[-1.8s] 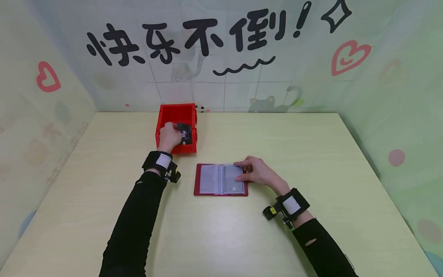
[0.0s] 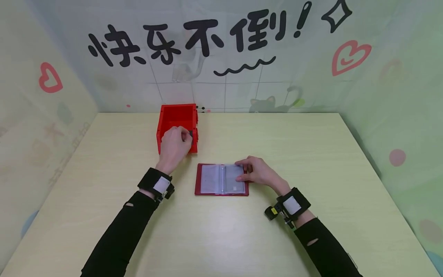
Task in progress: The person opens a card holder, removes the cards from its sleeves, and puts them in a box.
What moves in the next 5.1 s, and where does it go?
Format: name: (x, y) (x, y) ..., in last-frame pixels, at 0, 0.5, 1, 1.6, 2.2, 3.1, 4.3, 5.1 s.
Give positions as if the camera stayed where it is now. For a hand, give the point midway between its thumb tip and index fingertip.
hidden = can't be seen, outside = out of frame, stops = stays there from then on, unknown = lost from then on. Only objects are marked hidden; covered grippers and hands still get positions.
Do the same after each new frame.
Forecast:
left hand: (190, 138) (214, 171) (216, 177) (213, 175) (210, 166) (207, 165) (222, 169) (222, 172)
right hand: (233, 170) (232, 170) (232, 169) (231, 170) (222, 178) (232, 171) stops

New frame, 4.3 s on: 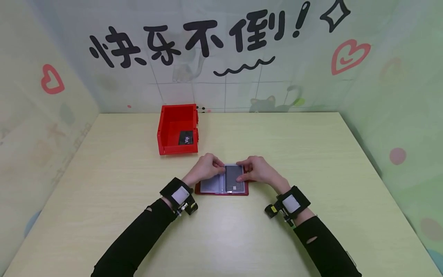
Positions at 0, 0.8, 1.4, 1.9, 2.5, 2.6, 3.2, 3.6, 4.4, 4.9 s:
plain black card with chip: (235, 178) (235, 178) (234, 178) (231, 178) (223, 177) (218, 176) (213, 173) (210, 166) (187, 137) (184, 128)
left hand: (222, 168) (222, 172) (222, 174) (223, 176) (216, 172) (215, 171) (210, 166) (205, 158) (182, 132) (175, 124)

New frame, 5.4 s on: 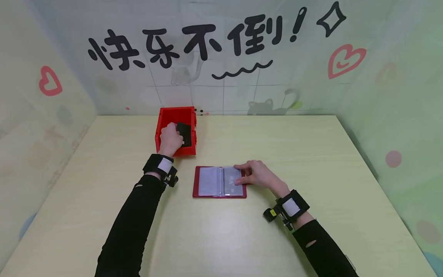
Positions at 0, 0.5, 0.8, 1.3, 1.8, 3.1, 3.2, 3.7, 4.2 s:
left hand: (178, 132) (181, 136) (183, 139) (182, 142) (193, 144) (218, 175) (217, 173) (215, 167) (213, 168)

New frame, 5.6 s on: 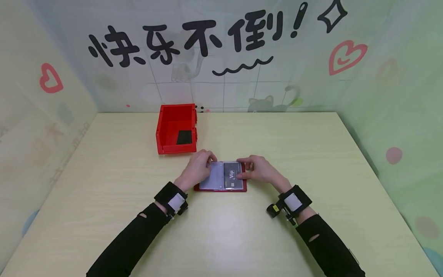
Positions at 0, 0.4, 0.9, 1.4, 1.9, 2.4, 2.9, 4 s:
black VIP card: (233, 175) (233, 175) (233, 175) (233, 175) (234, 175) (233, 175) (232, 175) (220, 174)
left hand: (212, 163) (220, 165) (220, 164) (220, 164) (221, 163) (223, 164) (222, 164) (216, 164)

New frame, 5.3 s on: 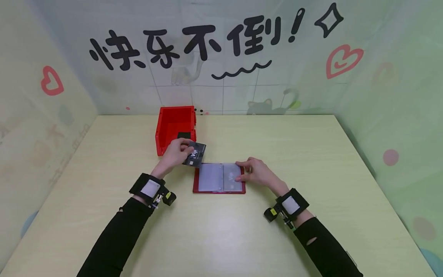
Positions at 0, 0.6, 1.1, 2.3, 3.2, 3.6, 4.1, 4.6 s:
black VIP card: (195, 154) (181, 136) (181, 132) (184, 141) stops
left hand: (191, 145) (177, 128) (174, 126) (180, 141) (207, 164) (218, 176) (219, 175) (215, 173)

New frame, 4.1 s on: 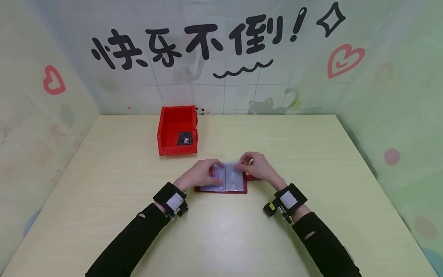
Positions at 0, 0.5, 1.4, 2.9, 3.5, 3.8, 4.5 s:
left hand: (220, 173) (217, 171) (212, 169) (225, 166) stops
right hand: (234, 166) (233, 168) (227, 175) (235, 171) stops

